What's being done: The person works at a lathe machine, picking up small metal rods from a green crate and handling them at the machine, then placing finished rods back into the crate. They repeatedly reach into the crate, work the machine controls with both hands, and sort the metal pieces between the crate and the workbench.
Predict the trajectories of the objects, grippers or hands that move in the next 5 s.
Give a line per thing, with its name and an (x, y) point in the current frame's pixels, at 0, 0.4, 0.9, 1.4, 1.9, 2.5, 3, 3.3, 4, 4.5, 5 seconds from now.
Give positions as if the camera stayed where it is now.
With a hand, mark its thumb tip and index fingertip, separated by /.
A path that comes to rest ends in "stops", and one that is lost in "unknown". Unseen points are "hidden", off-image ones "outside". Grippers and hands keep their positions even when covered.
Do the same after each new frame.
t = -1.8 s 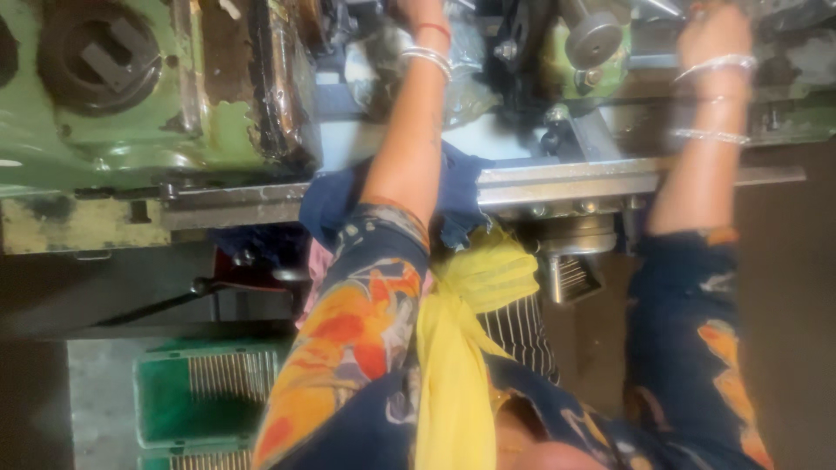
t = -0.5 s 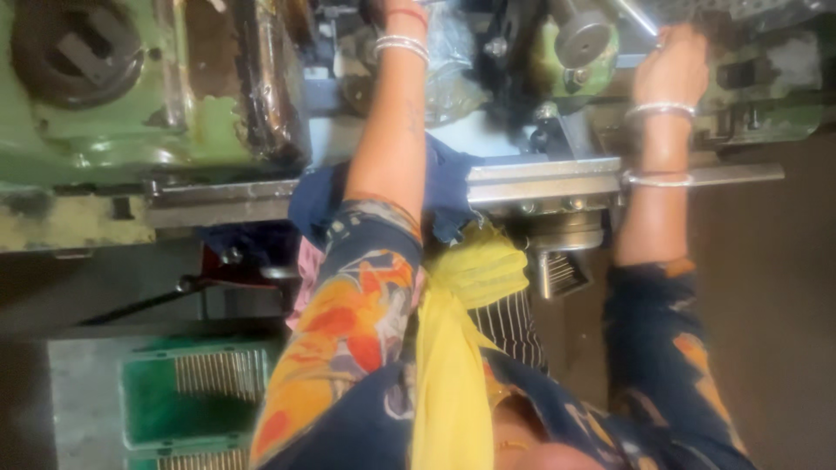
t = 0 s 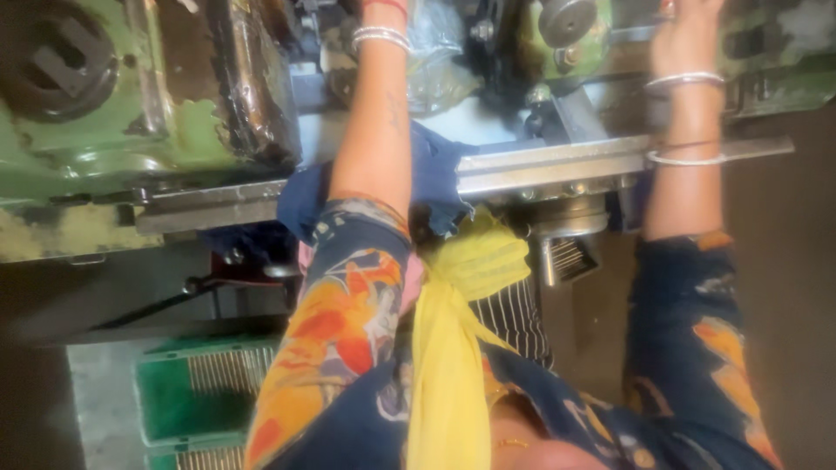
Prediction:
small metal clamp collar: hidden hidden (308, 92) (265, 300) (295, 270) (324, 243) (320, 245) (318, 247) (309, 261) (309, 258) hidden
small steel rod: hidden hidden (301, 105) (277, 295) (210, 352) hidden hidden hidden hidden hidden hidden
right hand: (679, 8)/outside (788, 136)/(798, 129) (612, 192)/(617, 182) (321, 274)/(316, 273) (305, 304)/(325, 324) (340, 245)/(342, 241) (332, 248)/(337, 241) (331, 250)/(335, 243) (323, 259)/(329, 257) (321, 257)/(327, 254) (337, 246)/(340, 236)

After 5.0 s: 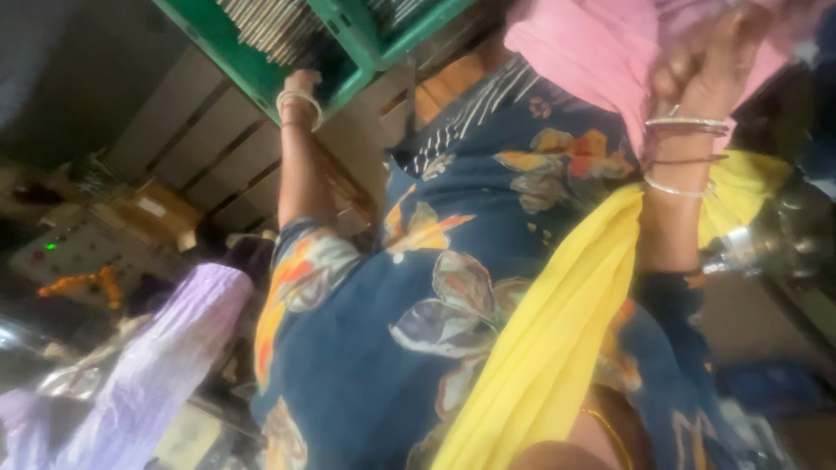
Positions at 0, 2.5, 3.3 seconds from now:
small metal clamp collar: hidden outside (813, 56)
small steel rod: hidden outside (797, 57)
left hand: (312, 68)/(313, 69) (676, 4)/outside (785, 78)/(823, 58)
right hand: (729, 19)/(732, 8) (729, 8)/(688, 32) (805, 100)/(791, 97)

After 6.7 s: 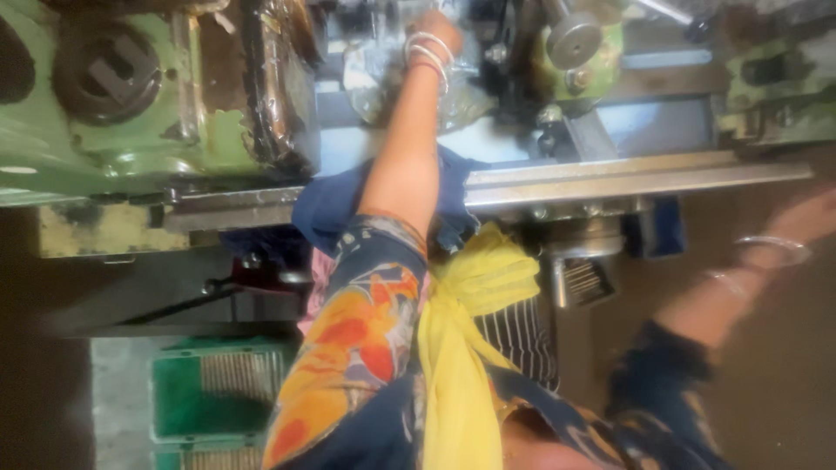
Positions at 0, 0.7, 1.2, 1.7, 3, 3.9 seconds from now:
small metal clamp collar: hidden (165, 200) (282, 309) hidden (311, 273) (316, 267)
small steel rod: hidden (195, 201) (270, 322) (241, 342) hidden hidden
left hand: (454, 21)/(448, 20) (188, 207)/(171, 195) (281, 309)/(270, 302) (306, 325)/(301, 320) outside (246, 330)/(259, 320)
right hand: (790, 172)/(811, 152) (533, 254)/(530, 240) (300, 282)/(302, 296) (320, 314)/(318, 324) (324, 271)/(330, 272) (340, 264)/(343, 279)

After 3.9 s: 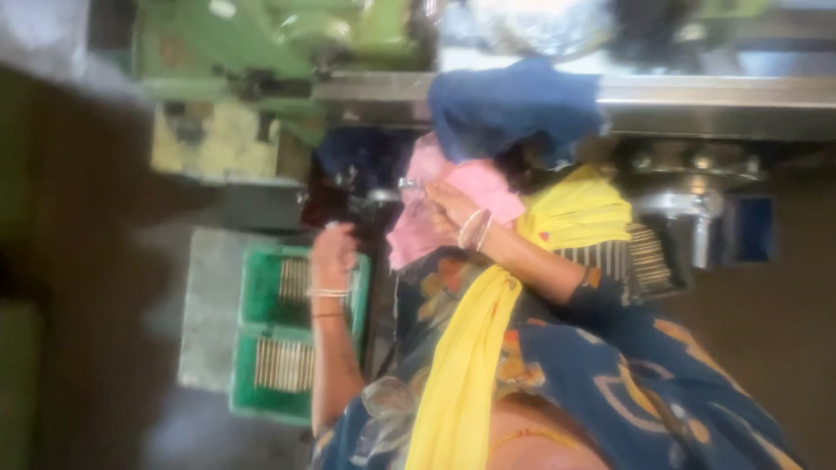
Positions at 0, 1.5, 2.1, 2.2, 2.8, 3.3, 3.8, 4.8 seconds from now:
small metal clamp collar: (408, 185) hidden (442, 196) (438, 196) (486, 136) outside outside outside
small steel rod: (338, 227) (445, 196) (440, 195) (437, 194) (483, 135) outside outside outside
left hand: (333, 236)/(344, 231) (522, 233)/(519, 218) (468, 172)/(444, 187) (461, 171)/(434, 192) (544, 104)/(503, 116) outside outside outside
right hand: (431, 186)/(432, 201) (508, 228)/(506, 254) (524, 204)/(527, 210) (523, 206)/(523, 211) (754, 97)/(735, 93) outside outside outside

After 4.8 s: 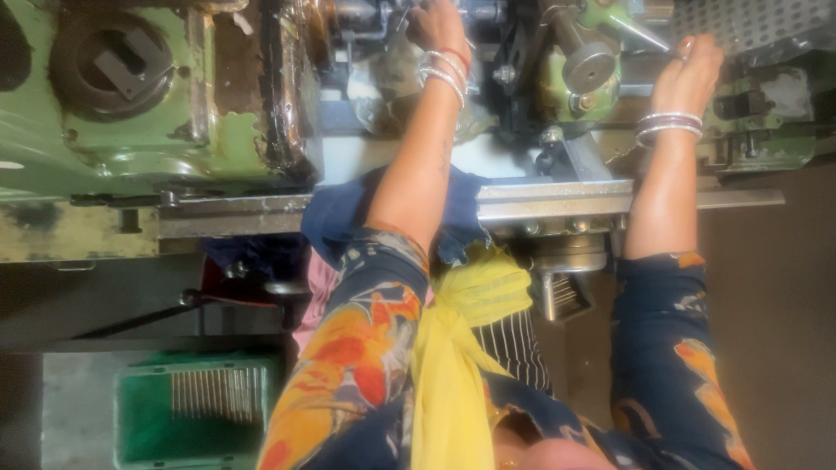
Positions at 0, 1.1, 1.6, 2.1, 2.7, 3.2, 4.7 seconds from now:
chrome lever with black knob: (643, 33) (650, 30) (643, 49) (656, 46) stops
small metal clamp collar: hidden hidden hidden hidden (201, 145) (318, 290) (344, 238)
small steel rod: hidden (433, 25) (443, 44) (376, 78) (240, 146) (258, 314) hidden
left hand: outside outside/(410, 11) outside/(405, 2) (465, 32)/(458, 31) (236, 168)/(197, 152) (318, 304)/(288, 293) (263, 465)/outside
right hand: (689, 47)/(689, 36) (693, 54)/(686, 41) (671, 76)/(676, 55) (810, 196)/(827, 180) (556, 241)/(552, 231) (326, 265)/(336, 282) (361, 242)/(360, 249)

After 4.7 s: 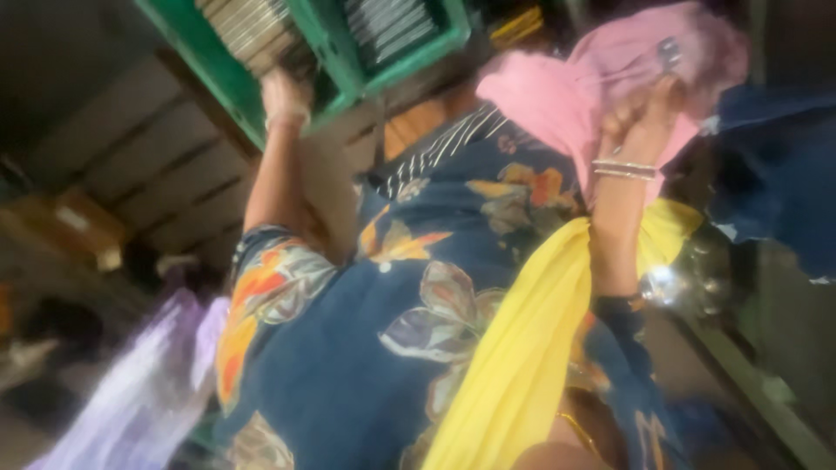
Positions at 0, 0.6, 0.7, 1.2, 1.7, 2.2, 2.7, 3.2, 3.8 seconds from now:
small metal clamp collar: (670, 54) (597, 47) (610, 40) (671, 102) (652, 155) (648, 147) (643, 137) (637, 126) (658, 95)
small steel rod: hidden (275, 4) (336, 6) (664, 112) (649, 115) (634, 117) (662, 91) (637, 123) (658, 93)
left hand: (305, 72)/(289, 65) (290, 8)/(294, 11) outside (663, 126)/(695, 105) (644, 193)/(665, 177) (615, 217)/(622, 206) (644, 190)/(650, 179) (688, 128)/(663, 118) (707, 102)/(668, 87)
right hand: (674, 83)/(653, 81) (619, 71)/(601, 82) (617, 70)/(591, 85) (651, 124)/(638, 119) (666, 163)/(654, 155) (602, 182)/(573, 209) (650, 163)/(630, 180) (605, 209)/(614, 191) outside

